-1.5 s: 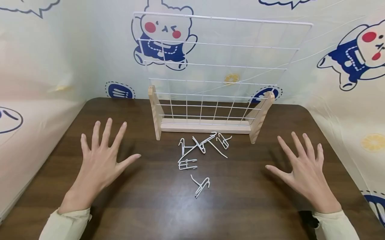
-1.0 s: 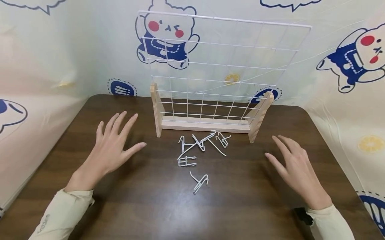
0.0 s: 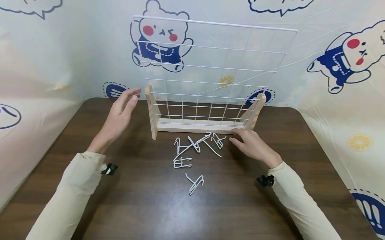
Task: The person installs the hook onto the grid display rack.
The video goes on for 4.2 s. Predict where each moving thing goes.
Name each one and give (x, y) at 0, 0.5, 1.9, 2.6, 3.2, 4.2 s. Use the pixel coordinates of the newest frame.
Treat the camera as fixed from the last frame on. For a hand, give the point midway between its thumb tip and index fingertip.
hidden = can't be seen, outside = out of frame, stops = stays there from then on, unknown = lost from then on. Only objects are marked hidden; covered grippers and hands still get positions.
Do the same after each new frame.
short white wire hook: (218, 141) (218, 141) (221, 146) (215, 144) (218, 142) (226, 132)
left hand: (131, 93) (144, 82) (148, 85) stops
right hand: (224, 136) (219, 138) (216, 144) (209, 141) (211, 139) (223, 128)

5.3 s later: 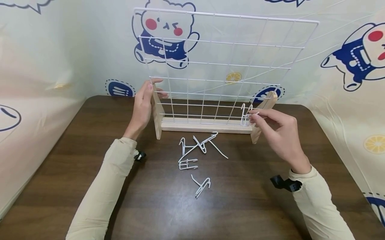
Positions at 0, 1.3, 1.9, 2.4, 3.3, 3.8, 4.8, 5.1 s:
short white wire hook: (247, 115) (298, 55) (292, 60) stops
right hand: (247, 116) (305, 51) (295, 60) (267, 98) (225, 126) (214, 138) (215, 154) (219, 155)

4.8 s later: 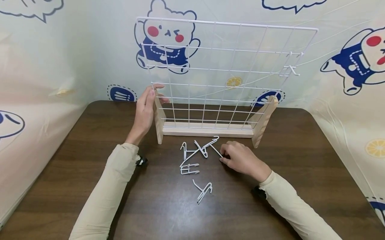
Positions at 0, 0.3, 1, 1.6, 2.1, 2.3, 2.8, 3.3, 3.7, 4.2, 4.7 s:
long white wire hook: (212, 145) (212, 145) (215, 146) (222, 149) (223, 149) (224, 148) (224, 148) (226, 143) (230, 130) (230, 116) (229, 99)
right hand: (217, 158) (220, 159) (224, 144) (219, 144) (218, 146) (218, 146) (218, 145) (221, 140) (228, 128) (232, 116) (232, 100)

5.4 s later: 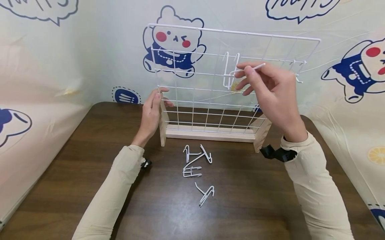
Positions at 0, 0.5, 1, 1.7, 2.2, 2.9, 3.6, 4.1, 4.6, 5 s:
right hand: (237, 69) (231, 67) (224, 85) (221, 118) (205, 137) (185, 167) (184, 171) stops

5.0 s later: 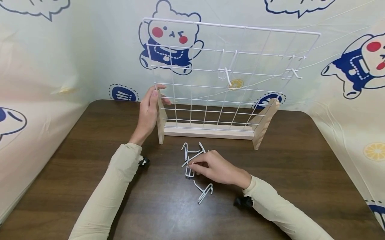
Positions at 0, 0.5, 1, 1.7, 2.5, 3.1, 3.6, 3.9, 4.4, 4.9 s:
short white wire hook: (190, 168) (192, 163) (193, 144) (190, 112) (182, 81) (179, 63) (178, 55) (180, 49) (182, 59) (182, 59)
right hand: (184, 169) (185, 165) (189, 145) (183, 116) (172, 86) (168, 68) (168, 58) (171, 53) (171, 65) (179, 101)

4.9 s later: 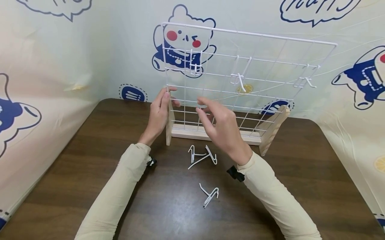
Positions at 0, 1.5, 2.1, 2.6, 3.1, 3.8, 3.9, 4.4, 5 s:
medium white wire hook: (211, 196) (211, 196) (211, 196) (212, 193) (212, 188) (208, 179) (205, 177) (205, 176) (207, 172)
right hand: (192, 104) (194, 169) (201, 191) (205, 186) (205, 182) (203, 175) (201, 176) (196, 176) (197, 172)

